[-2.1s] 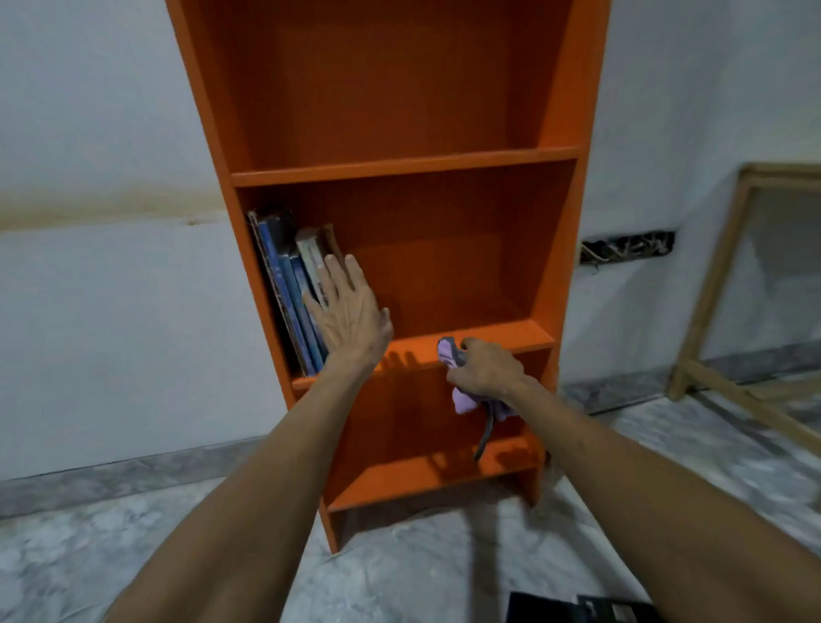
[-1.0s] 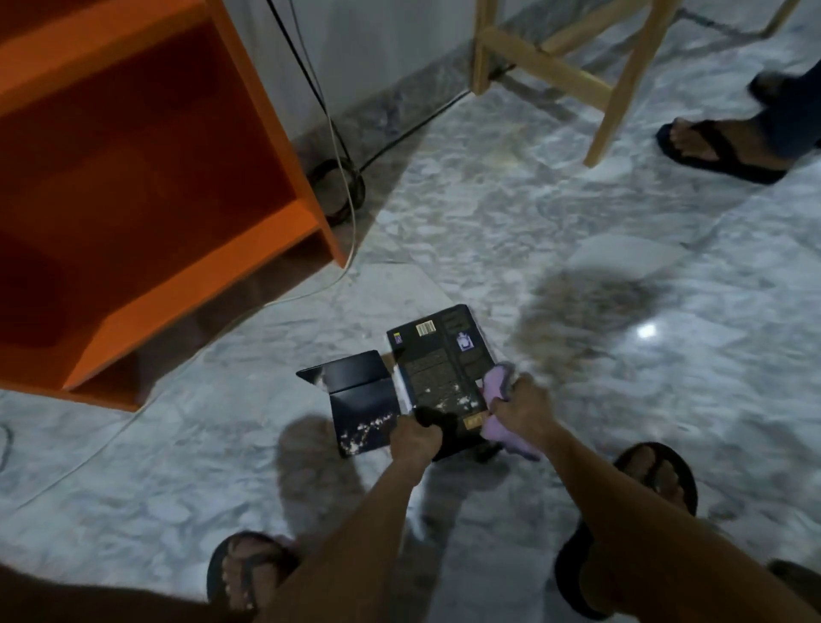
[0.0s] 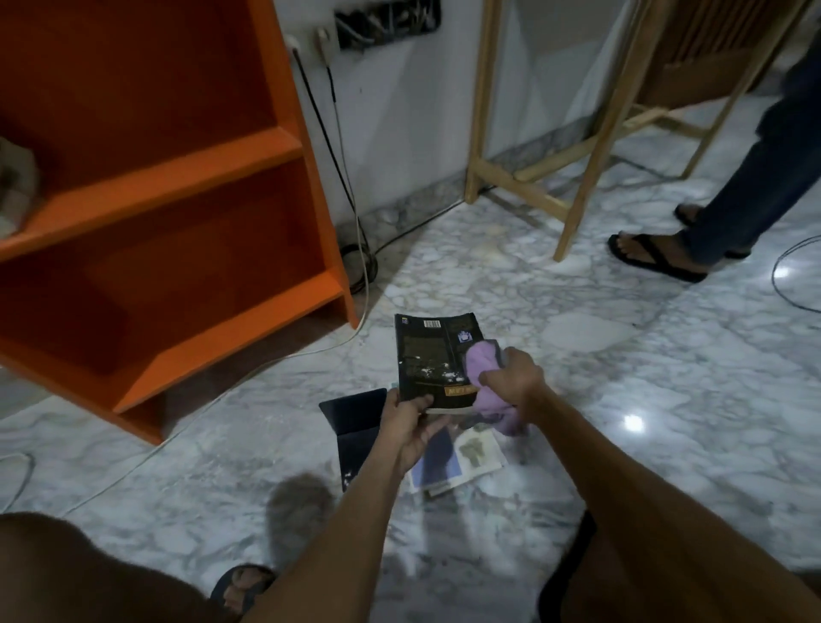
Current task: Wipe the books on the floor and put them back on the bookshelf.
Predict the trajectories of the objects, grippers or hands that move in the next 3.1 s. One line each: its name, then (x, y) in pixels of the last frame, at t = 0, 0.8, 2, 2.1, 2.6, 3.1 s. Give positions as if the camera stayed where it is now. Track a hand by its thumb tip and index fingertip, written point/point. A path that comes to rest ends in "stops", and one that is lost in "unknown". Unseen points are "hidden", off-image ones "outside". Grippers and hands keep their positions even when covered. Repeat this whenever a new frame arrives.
purple and grey cloth: (489, 383) (375, 221) (481, 106) (432, 87) (498, 160) (444, 206)
black Cyber Law book: (439, 362) (399, 167) (374, 199) (368, 191) (372, 179) (344, 91)
left hand: (432, 405)/(423, 386) (391, 244)/(394, 220) (346, 268)/(339, 238) (351, 256)/(349, 223) (333, 246)/(328, 211) (308, 180)/(305, 150)
right hand: (482, 376)/(499, 360) (361, 265)/(359, 242) (477, 140)/(463, 116) (409, 148)/(397, 99) (489, 166)/(492, 160) (438, 100)/(414, 144)

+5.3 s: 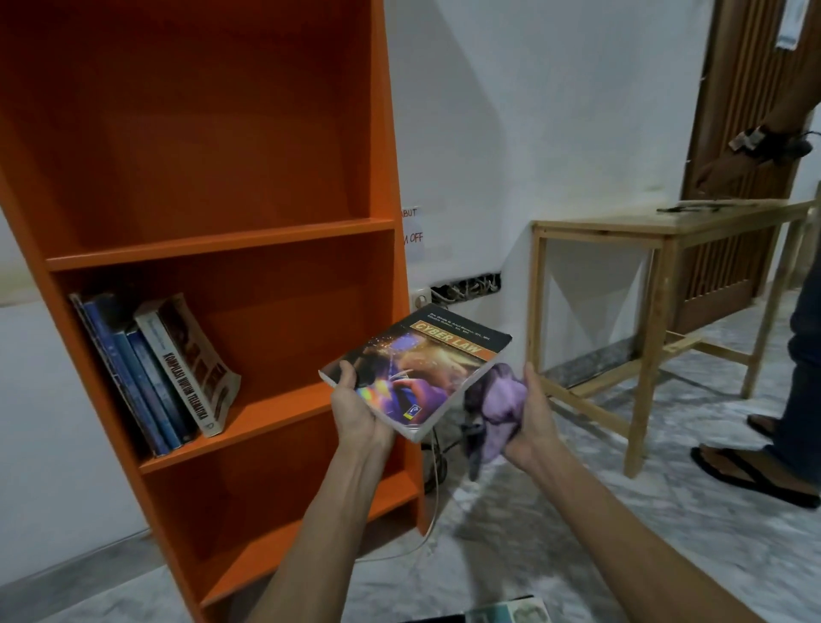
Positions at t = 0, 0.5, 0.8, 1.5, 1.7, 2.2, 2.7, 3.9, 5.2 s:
purple and grey cloth: (495, 405) (494, 393) (486, 381) hidden hidden hidden (268, 441) (255, 408) outside
black Cyber Law book: (417, 367) (418, 371) (407, 377) (260, 317) (229, 329) (202, 341) (192, 349) (200, 349) hidden
blue and green kolam hias book: (507, 613) hidden hidden hidden hidden hidden hidden hidden outside
left hand: (353, 355)/(386, 353) (354, 336)/(384, 357) (375, 343)/(378, 348) (251, 303)/(261, 312) (224, 318)/(231, 331) (203, 336)/(197, 327) (208, 371)/(198, 362) (218, 379)/(205, 335) outside
right hand: (510, 363)/(475, 386) (457, 361)/(450, 353) (436, 352)/(440, 359) (282, 399)/(299, 380) (245, 403)/(272, 392) (230, 412)/(237, 402) (228, 415)/(236, 405) (254, 415)/(254, 392) outside

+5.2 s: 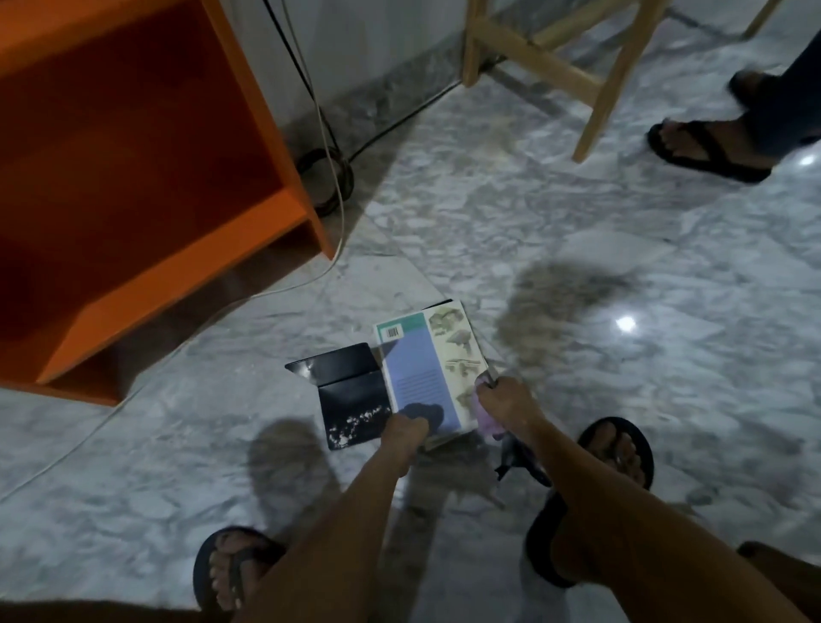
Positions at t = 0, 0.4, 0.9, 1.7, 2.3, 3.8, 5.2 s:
purple and grey cloth: (491, 414) (486, 410) (516, 329) (481, 121) outside outside outside
blue and green kolam hias book: (434, 371) (436, 363) (435, 239) outside outside outside outside
left hand: (424, 427)/(407, 422) (424, 402)/(424, 396) (378, 266)/(380, 257) outside outside outside outside
right hand: (480, 381)/(487, 402) (480, 379)/(484, 400) (510, 273)/(510, 301) outside/(447, 6) outside outside (205, 83)/outside

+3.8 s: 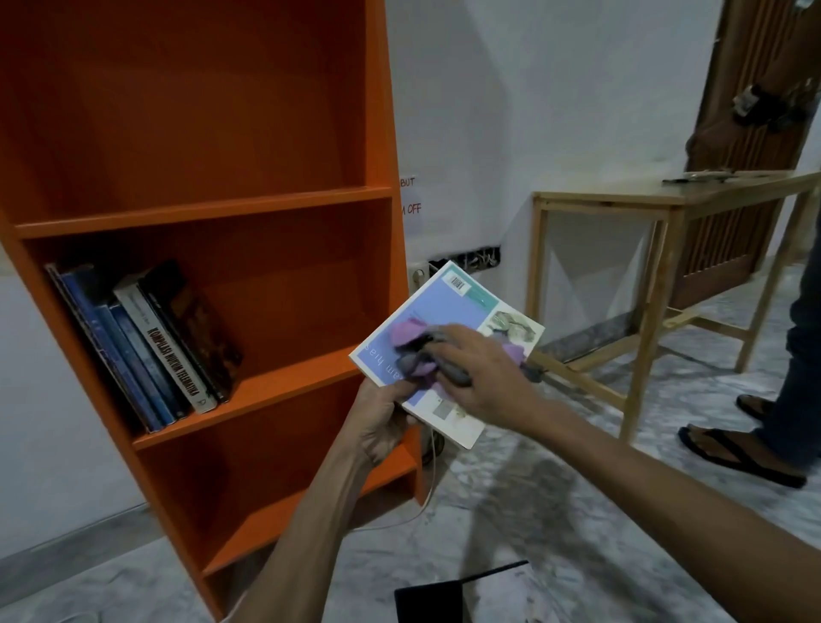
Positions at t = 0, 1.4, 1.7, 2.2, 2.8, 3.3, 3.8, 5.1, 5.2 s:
purple and grey cloth: (418, 348) (439, 362) (414, 349) (485, 318) (424, 290) (455, 376) (460, 363) hidden hidden
blue and green kolam hias book: (446, 353) (409, 376) (431, 382) (432, 383) (410, 390) (367, 329) (375, 361) (197, 307) (194, 309)
left hand: (430, 382)/(427, 356) (395, 347)/(416, 359) (389, 361)/(412, 359) (383, 352)/(410, 358) (364, 350)/(397, 361) (317, 326)/(344, 323) (298, 313)/(333, 333) (195, 292)/(200, 277) (192, 298)/(195, 283)
right hand: (432, 378)/(422, 345) (455, 417)/(430, 378) (399, 378)/(393, 334) (490, 325)/(488, 306) (431, 304)/(421, 288) (472, 328)/(443, 349) (418, 342)/(410, 329) (218, 376)/(232, 339) (216, 378)/(226, 343)

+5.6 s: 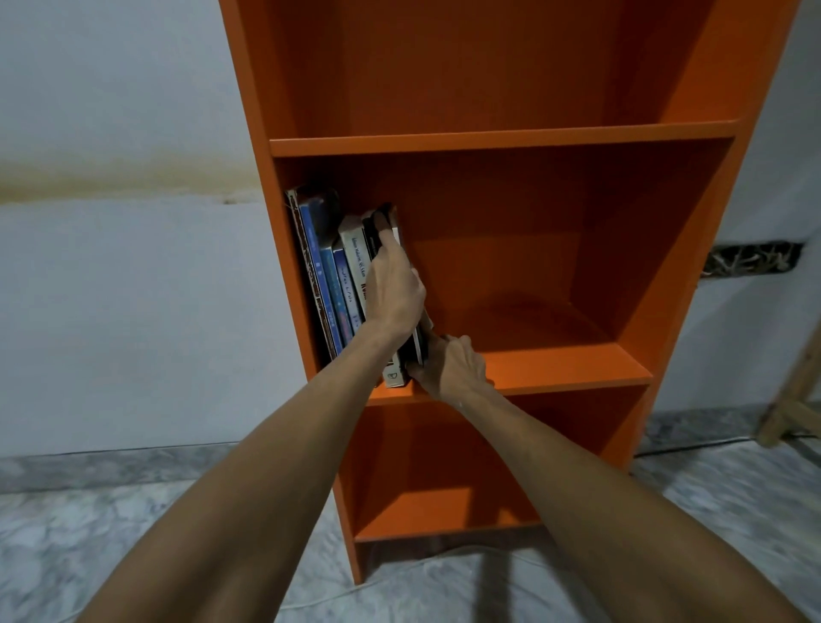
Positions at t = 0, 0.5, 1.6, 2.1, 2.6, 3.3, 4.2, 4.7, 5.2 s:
blue and green kolam hias book: (409, 285) (411, 288) (781, 474) stops
left hand: (406, 267)/(385, 226) (402, 306)/(397, 295) (708, 567)/(681, 512) outside outside outside outside outside/(819, 550) outside
right hand: (409, 363)/(424, 343) (405, 377)/(424, 347) outside/(778, 610) outside outside outside outside outside outside

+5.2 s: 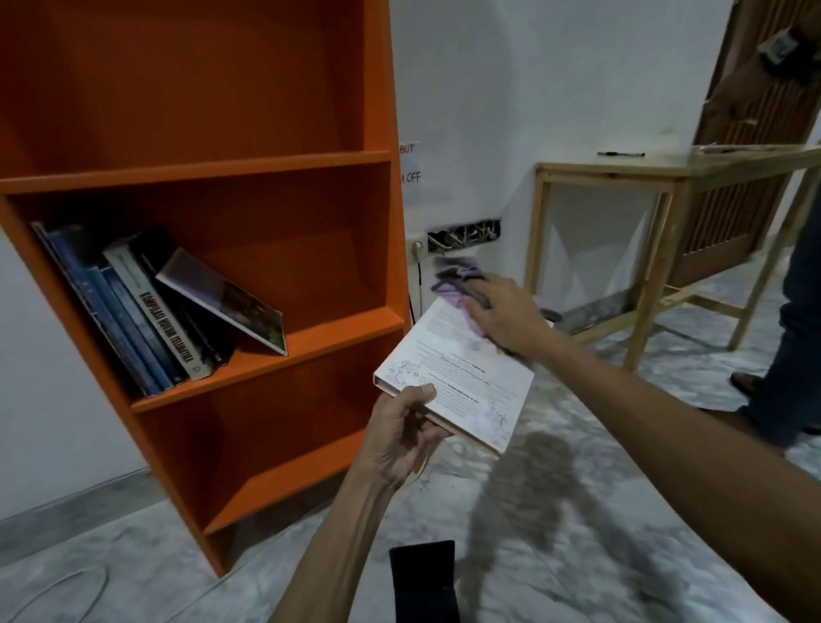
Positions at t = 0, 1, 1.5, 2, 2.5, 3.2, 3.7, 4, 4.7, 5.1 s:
purple and grey cloth: (459, 289) (526, 352) (518, 340) (444, 339) (445, 302) (459, 287) (471, 357) (484, 272) (393, 374) (486, 307)
white Allah book: (459, 372) (442, 312) (470, 290) (404, 353) (419, 366) (422, 373) (404, 327) (430, 338) (370, 333) (371, 337)
left hand: (437, 395)/(441, 374) (411, 347)/(414, 328) (394, 314)/(400, 348) (370, 345)/(403, 330) (383, 362)/(408, 328) (370, 370)/(388, 342) (354, 335)/(376, 312) (390, 323)/(402, 323) (346, 330)/(361, 329) (343, 322)/(348, 318)
right hand: (465, 297)/(459, 289) (542, 301)/(503, 315) (478, 304)/(485, 295) (437, 373)/(435, 337) (455, 320)/(445, 309) (462, 299)/(460, 291) (453, 310)/(443, 320) (458, 267)/(458, 278) (405, 418)/(403, 401) (480, 303)/(471, 312)

